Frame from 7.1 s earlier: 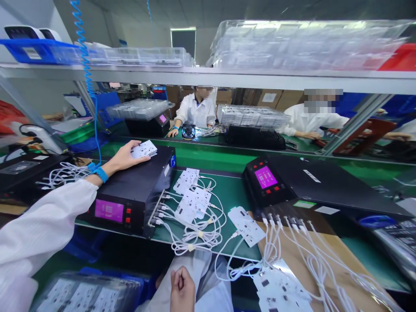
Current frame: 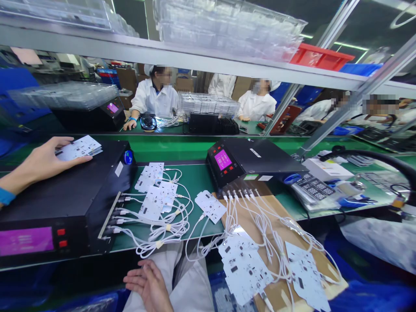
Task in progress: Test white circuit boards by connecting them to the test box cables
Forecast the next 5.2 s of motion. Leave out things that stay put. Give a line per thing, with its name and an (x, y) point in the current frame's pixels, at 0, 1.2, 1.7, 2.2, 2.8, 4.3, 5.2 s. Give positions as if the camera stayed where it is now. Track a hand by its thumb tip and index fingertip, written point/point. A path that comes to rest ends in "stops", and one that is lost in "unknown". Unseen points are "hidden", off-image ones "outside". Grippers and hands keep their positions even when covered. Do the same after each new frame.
white circuit board: (211, 206) (211, 206) (206, 201) (204, 198) (195, 193) (192, 204) (213, 216)
right hand: (149, 263)/(140, 265) (126, 295)/(128, 292) (214, 205)/(217, 206) (218, 202)/(213, 200) (210, 186)/(204, 196) unknown

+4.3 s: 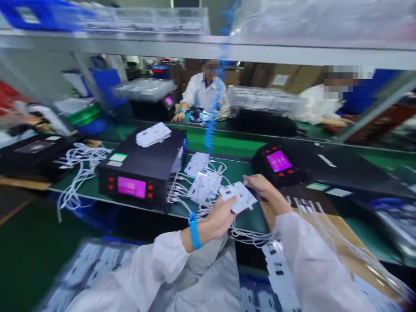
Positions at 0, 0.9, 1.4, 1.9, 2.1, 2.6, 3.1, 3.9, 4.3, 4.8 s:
white circuit board: (238, 197) (257, 214) (298, 217) (296, 210) (295, 209) (302, 217) (292, 216) (266, 213) (276, 227) (282, 240)
white circuit board: hidden hidden hidden (305, 243) (314, 243) (320, 233) (335, 234) (312, 228) (311, 240) (313, 250)
white circuit board: (281, 282) (281, 282) (281, 282) (281, 282) (281, 282) (281, 282) (281, 282) (281, 282) (316, 280) (307, 274)
left hand: (240, 196)/(238, 185) (266, 220)/(265, 212) (315, 229)/(314, 218) (304, 219)/(306, 212) (308, 218)/(308, 213) (321, 231)/(322, 219) (313, 223)/(307, 216) (286, 222)/(276, 210) (294, 233)/(286, 223) (304, 260)/(294, 235)

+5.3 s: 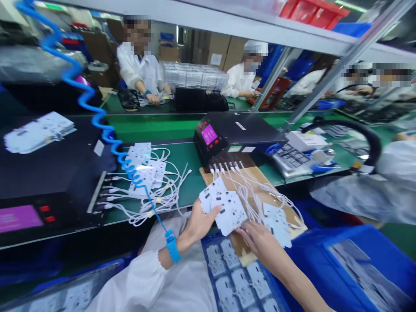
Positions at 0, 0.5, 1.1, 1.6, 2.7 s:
white circuit board: (213, 196) (207, 192) (206, 188) (229, 192) (233, 196)
white circuit board: (228, 208) (222, 200) (226, 198) (244, 201) (244, 204)
white circuit board: (231, 217) (226, 207) (232, 208) (250, 209) (247, 211)
white circuit board: (276, 224) (276, 224) (276, 224) (276, 225) (249, 217)
left hand: (223, 204)/(217, 192) (218, 198)/(213, 188) (218, 196)/(210, 185) (238, 198)/(232, 189) (246, 208)/(238, 193)

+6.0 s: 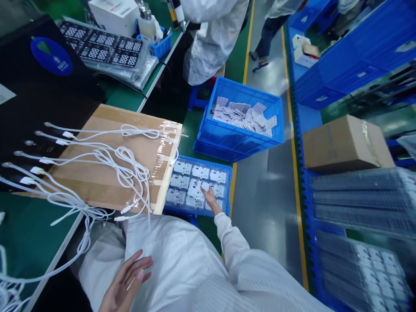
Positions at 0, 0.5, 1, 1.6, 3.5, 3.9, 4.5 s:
left hand: (133, 274)/(139, 252) (131, 275)/(144, 253) (135, 268)/(146, 250) (139, 273)/(149, 251) unknown
right hand: (201, 185)/(203, 183) (199, 183)/(207, 181) (219, 186)/(220, 186) (220, 187)/(227, 186) unknown

